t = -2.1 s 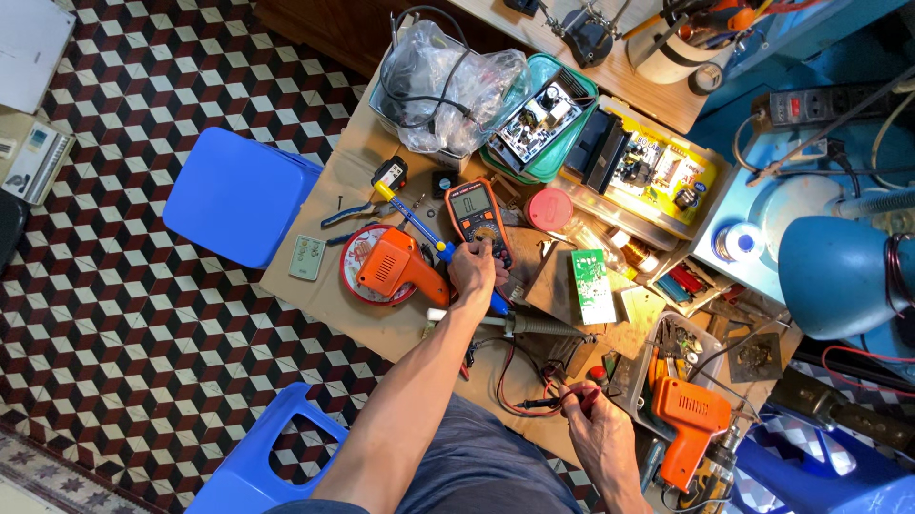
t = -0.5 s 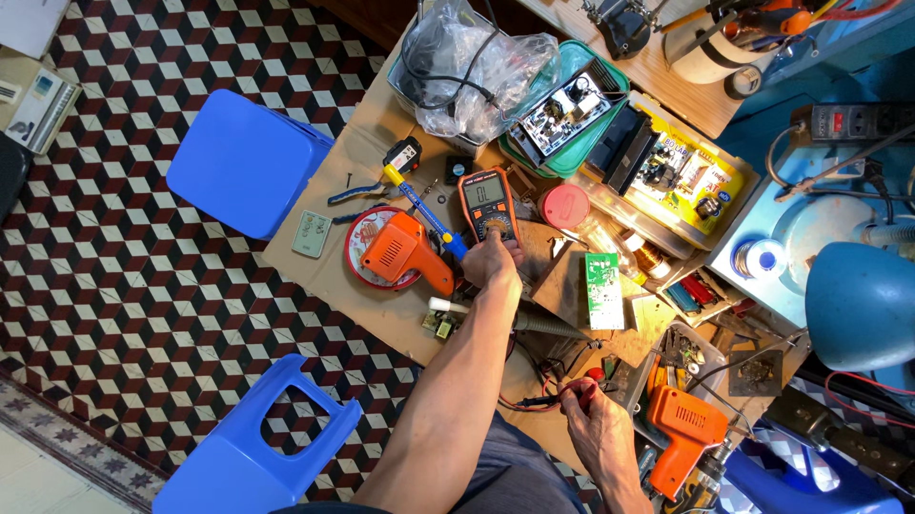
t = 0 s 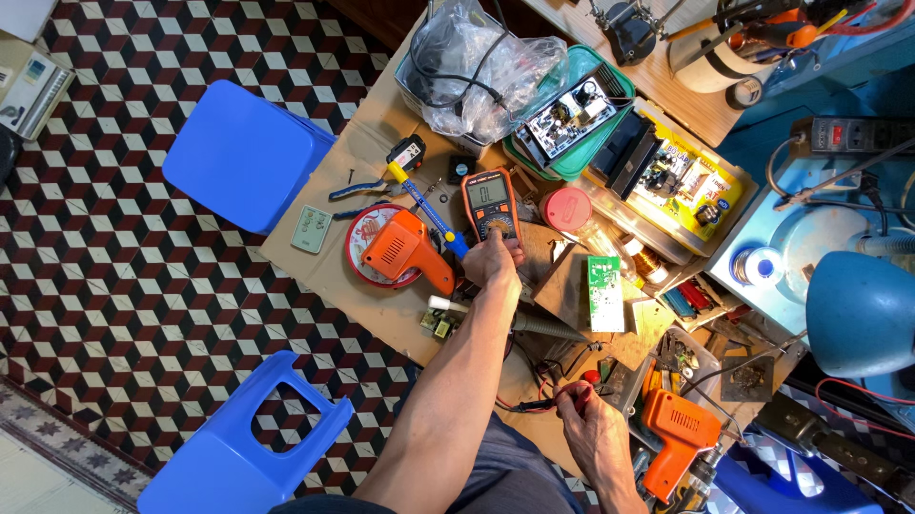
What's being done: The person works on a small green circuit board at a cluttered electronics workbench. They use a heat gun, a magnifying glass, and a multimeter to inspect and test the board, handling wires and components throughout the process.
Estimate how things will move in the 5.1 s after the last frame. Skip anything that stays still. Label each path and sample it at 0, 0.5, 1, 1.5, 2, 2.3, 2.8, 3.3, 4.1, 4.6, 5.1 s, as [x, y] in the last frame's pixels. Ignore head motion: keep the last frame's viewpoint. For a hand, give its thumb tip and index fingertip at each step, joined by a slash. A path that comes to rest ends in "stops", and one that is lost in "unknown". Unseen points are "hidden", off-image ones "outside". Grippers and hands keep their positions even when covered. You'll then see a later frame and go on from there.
red multimeter probe with lead: [580, 395] [580, 397] [578, 396] [588, 417] [611, 430] [686, 507] [656, 388] [647, 378] [651, 373] stops
black multimeter probe with lead: [543, 404] [543, 406] [544, 402] [550, 403] [570, 407] [575, 335] [580, 287] [584, 306] stops
left hand: [494, 227]/[502, 238] [492, 228]/[505, 239] [499, 228]/[504, 235] [551, 377]/[572, 371] [571, 426]/[580, 408] [550, 353]/[571, 354] [594, 301]/[601, 297] [605, 323]/[603, 309] [607, 326]/[607, 319] stops
right hand: [562, 394]/[563, 401] [562, 395]/[562, 403] [565, 394]/[565, 397] [577, 408]/[576, 400] [598, 413]/[602, 398] [669, 464]/[680, 445] [639, 365]/[648, 354] [627, 355]/[631, 347] stops

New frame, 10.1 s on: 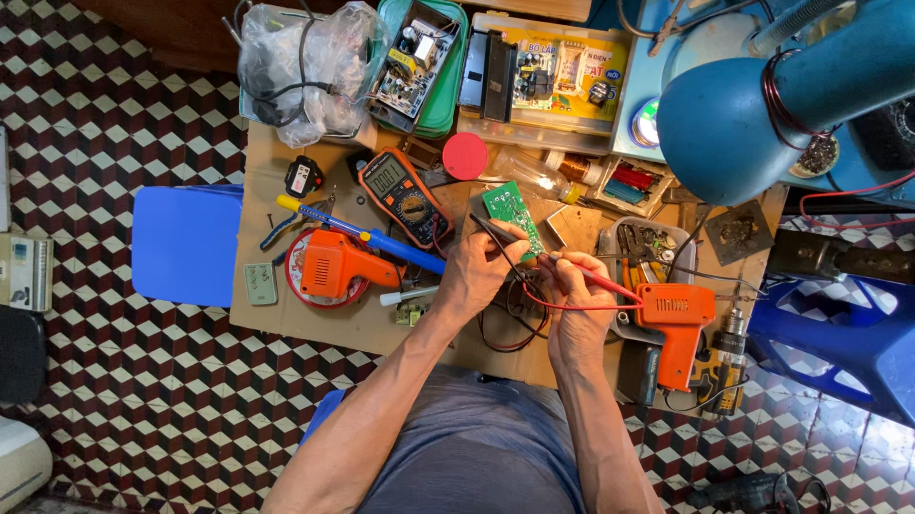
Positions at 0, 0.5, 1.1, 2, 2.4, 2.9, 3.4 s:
small green circuit board: [512, 221] [517, 222] [517, 221] [522, 225] [541, 208] [613, 152] [623, 130]
red multimeter probe with lead: [595, 277] [595, 279] [596, 281] [600, 287] [613, 304] [583, 324] [583, 324]
black multimeter probe with lead: [496, 231] [474, 242] [445, 293] hidden hidden hidden hidden
left hand: [524, 247]/[523, 241] [502, 255]/[507, 246] [449, 314]/[468, 292] [521, 265]/[515, 253] [520, 249]/[519, 237] [581, 192]/[585, 185] [607, 173]/[601, 160]
right hand: [568, 264]/[571, 257] [569, 265]/[573, 257] [570, 266]/[572, 257] [574, 271]/[576, 263] [580, 289]/[581, 278] [646, 227]/[634, 216] [641, 190]/[634, 183]

